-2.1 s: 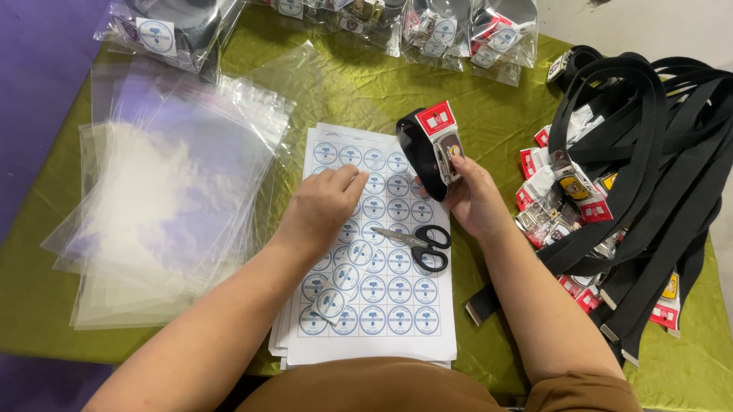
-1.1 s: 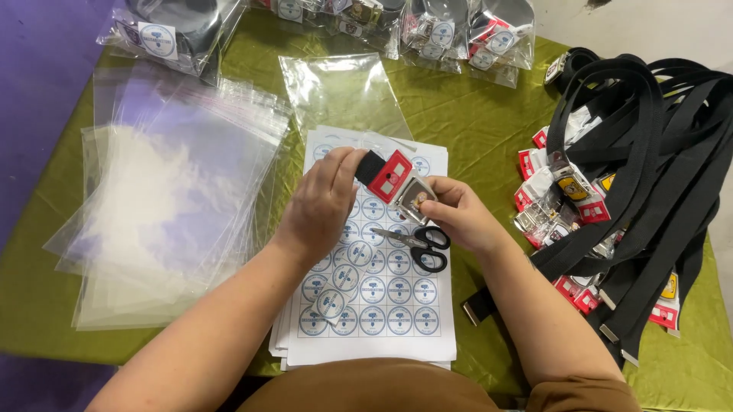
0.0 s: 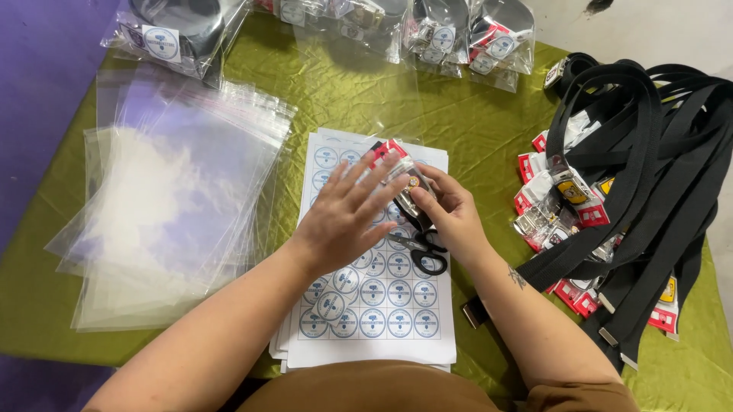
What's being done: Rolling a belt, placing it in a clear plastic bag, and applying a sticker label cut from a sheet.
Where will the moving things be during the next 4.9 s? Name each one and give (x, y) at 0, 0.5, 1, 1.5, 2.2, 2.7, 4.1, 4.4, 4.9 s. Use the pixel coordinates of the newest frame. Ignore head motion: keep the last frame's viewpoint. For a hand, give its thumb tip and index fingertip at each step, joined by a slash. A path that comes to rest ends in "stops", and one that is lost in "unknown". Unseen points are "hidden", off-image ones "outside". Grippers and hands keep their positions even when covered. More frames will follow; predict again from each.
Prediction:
coiled black belt with metal buckle and red tag: (401, 181) (381, 199) (386, 194) (398, 187) (366, 176) (384, 169) (383, 185) (377, 183) (368, 180)
clear plastic bag: (364, 109) (333, 115) (333, 142) (362, 156) (362, 167) (360, 132) (387, 183) (392, 195) (386, 193)
left hand: (396, 221)/(410, 177) (291, 129)/(294, 134) (336, 155)/(340, 149) (382, 184)/(372, 167) (347, 166)/(351, 169) (397, 206)/(387, 175) (308, 179)/(375, 159) (327, 183)/(385, 167) (313, 176)/(373, 166)
right hand: (416, 189)/(414, 161) (399, 213)/(394, 187) (399, 216)/(405, 171) (389, 219)/(448, 162) (408, 217)/(449, 182) (408, 213)/(395, 199) (388, 232)/(396, 214) (382, 239)/(375, 211) (380, 240)/(371, 196)

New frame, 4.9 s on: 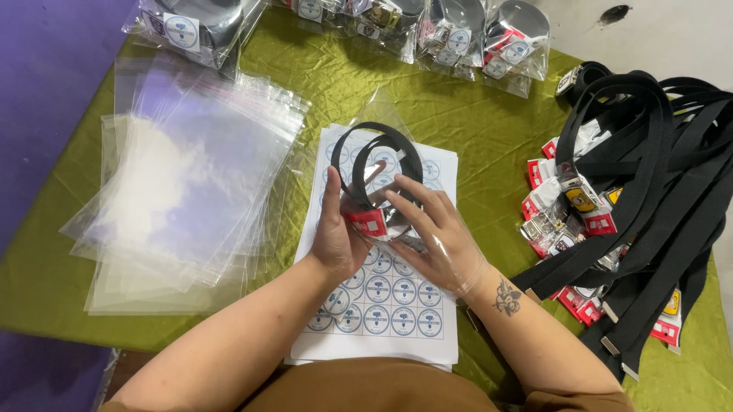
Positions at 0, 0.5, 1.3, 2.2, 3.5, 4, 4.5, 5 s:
coiled black belt with metal buckle and red tag: (377, 177) (386, 163) (390, 167) (385, 159) (383, 134) stops
clear plastic bag: (395, 190) (400, 179) (405, 188) (416, 179) (430, 144) stops
black-handled scissors: (427, 251) (427, 251) (427, 251) (427, 251) (426, 245) (426, 209) (436, 225) (453, 214)
strip of round blue logo stickers: (338, 300) (338, 300) (338, 300) (338, 300) (357, 267) (359, 261) (388, 236) (390, 230)
single round blue logo sticker: (365, 249) (365, 249) (365, 249) (365, 249) (365, 249) (365, 249) (413, 237) (427, 227)
left hand: (325, 170)/(383, 163) (341, 177)/(382, 165) (394, 187)/(396, 169) (353, 162)/(324, 148) (353, 292)/(330, 260) (362, 276)/(343, 229) (396, 238)/(399, 224) (375, 211)/(382, 197)
right hand: (387, 237)/(382, 192) (399, 220)/(398, 193) (401, 220)/(397, 199) (418, 190)/(418, 172) (446, 262)/(445, 243) (431, 234)/(432, 217) (417, 247)/(426, 229) (435, 240)/(440, 226)

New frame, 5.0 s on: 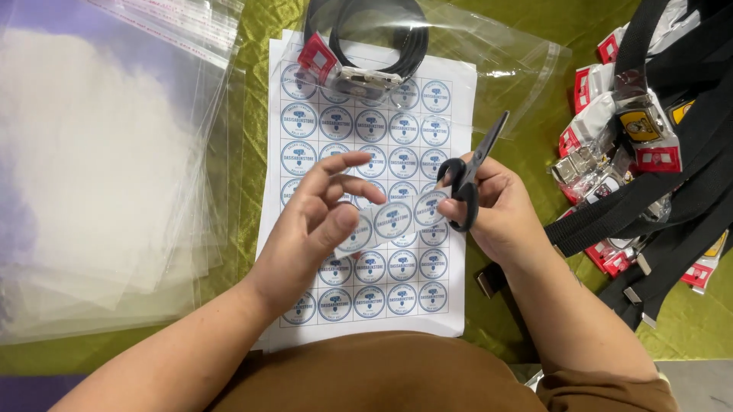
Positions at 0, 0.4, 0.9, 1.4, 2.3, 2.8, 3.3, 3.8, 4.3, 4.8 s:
black-handled scissors: (468, 176) (458, 190) (413, 248) (410, 254) (409, 254) (407, 248) (409, 240) (439, 245) (447, 253) (450, 257)
strip of round blue logo stickers: (378, 225) (354, 218) (326, 222) (339, 228) (345, 230) (344, 227) (344, 224) (350, 251) (361, 264) (367, 267)
single round blue logo sticker: (432, 208) (405, 184) (386, 179) (395, 191) (396, 193) (390, 188) (387, 185) (392, 199) (395, 206) (400, 210)
left hand: (353, 210)/(367, 160) (370, 201)/(352, 215) (353, 199)/(333, 214) (365, 208)/(343, 221) (365, 211)/(343, 221) (361, 206)/(339, 216) (360, 204)/(340, 216) (362, 223)/(364, 196) (369, 239)/(397, 202) (374, 247)/(403, 206)
right hand: (441, 207)/(448, 185) (441, 223)/(439, 194) (433, 289)/(407, 276) (426, 294)/(402, 274) (420, 292)/(402, 273) (413, 284)/(408, 271) (407, 274)/(413, 268) (434, 278)/(458, 265) (438, 284)/(463, 270) (437, 286)/(472, 264)

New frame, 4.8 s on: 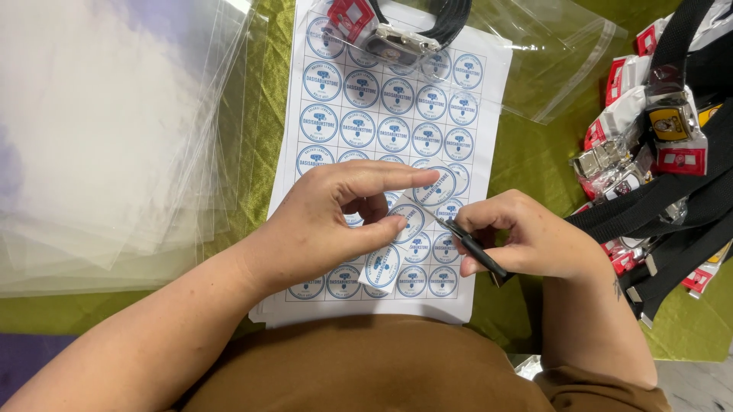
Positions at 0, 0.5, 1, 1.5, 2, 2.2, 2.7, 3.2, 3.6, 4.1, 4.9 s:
black-handled scissors: (468, 241) (463, 241) (464, 232) (447, 196) (449, 208) (450, 214) (426, 227) stops
strip of round blue logo stickers: (393, 244) (396, 246) (389, 236) (386, 213) stops
single round blue logo sticker: (435, 185) (435, 188) (427, 174) (408, 185) (415, 210) (423, 241) (638, 98) (490, 61) (429, 63) (414, 58) (419, 64)
left hand: (400, 224)/(437, 182) (402, 227)/(437, 184) (397, 212)/(429, 165) (391, 180)/(394, 138) (396, 181)/(404, 167) (408, 200)/(421, 191) (398, 189)/(415, 173) (380, 155)/(376, 90) (380, 151)/(375, 93) (381, 153)/(380, 100) (384, 158)/(384, 115)
right hand: (454, 270)/(491, 250) (452, 267)/(484, 253) (447, 254)/(491, 244) (447, 209)/(466, 190) (445, 204)/(455, 184) (440, 211)/(442, 186) (652, 97)/(657, 85) (515, 60)/(515, 49) (454, 69)/(453, 49) (439, 65)/(444, 51) (506, 50)/(500, 47)

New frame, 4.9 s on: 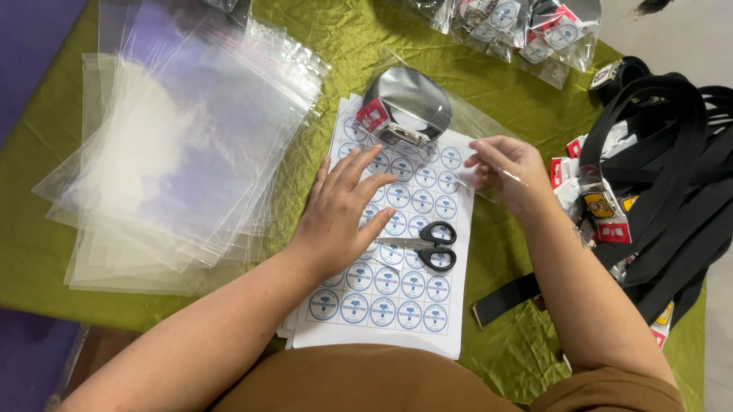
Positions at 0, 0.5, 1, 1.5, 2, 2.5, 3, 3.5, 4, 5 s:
coiled black belt with metal buckle and red tag: (405, 105) (405, 105) (417, 119) (470, 154) (422, 265) (421, 266) (428, 245) stops
clear plastic bag: (447, 126) (447, 126) (464, 132) (516, 144) (447, 224) (444, 221) (455, 199) (452, 195) (453, 198) (453, 203)
left hand: (393, 210)/(394, 181) (395, 211)/(402, 187) (396, 213)/(403, 189) (394, 208)/(402, 182) (388, 184)/(397, 189) (397, 209)/(392, 203) (378, 184)/(375, 188) (383, 186)/(378, 184) (384, 189)/(373, 178) (383, 190)/(385, 168)
right hand: (477, 148)/(473, 146) (444, 190)/(429, 193) (456, 159)/(454, 165) (524, 177)/(519, 184) (471, 222)/(470, 225) (467, 229)/(463, 232) (486, 210)/(484, 212) (480, 207)/(489, 201) (485, 208)/(500, 201) (490, 212)/(499, 195)

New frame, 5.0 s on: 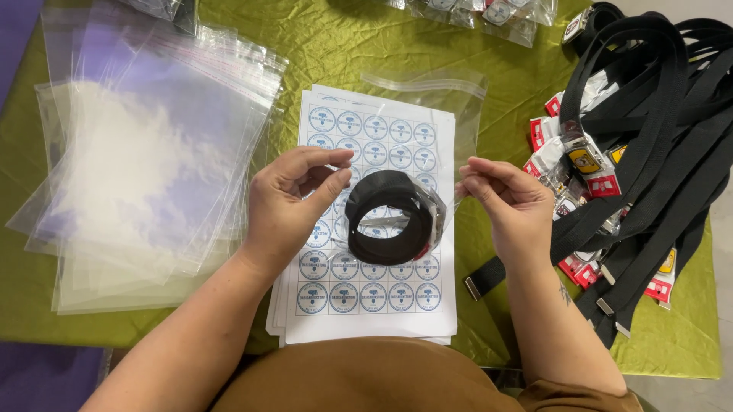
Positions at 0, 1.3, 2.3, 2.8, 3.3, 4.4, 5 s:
coiled black belt with metal buckle and red tag: (392, 219) (380, 232) (389, 208) (411, 180) (411, 183) (405, 193) (366, 111)
clear plastic bag: (404, 172) (387, 224) (389, 210) (413, 176) (410, 180) (404, 191) (367, 100)
left hand: (347, 172)/(346, 150) (338, 166)/(336, 161) (361, 179)/(379, 165) (364, 184)/(363, 155) (372, 187)/(366, 159) (324, 152)/(337, 167) (338, 118)/(336, 107)
right hand: (465, 181)/(472, 162) (469, 187)/(464, 189) (420, 208)/(411, 189) (450, 183)/(434, 166) (446, 185)/(425, 167) (442, 193)/(422, 173) (446, 195)/(424, 163)

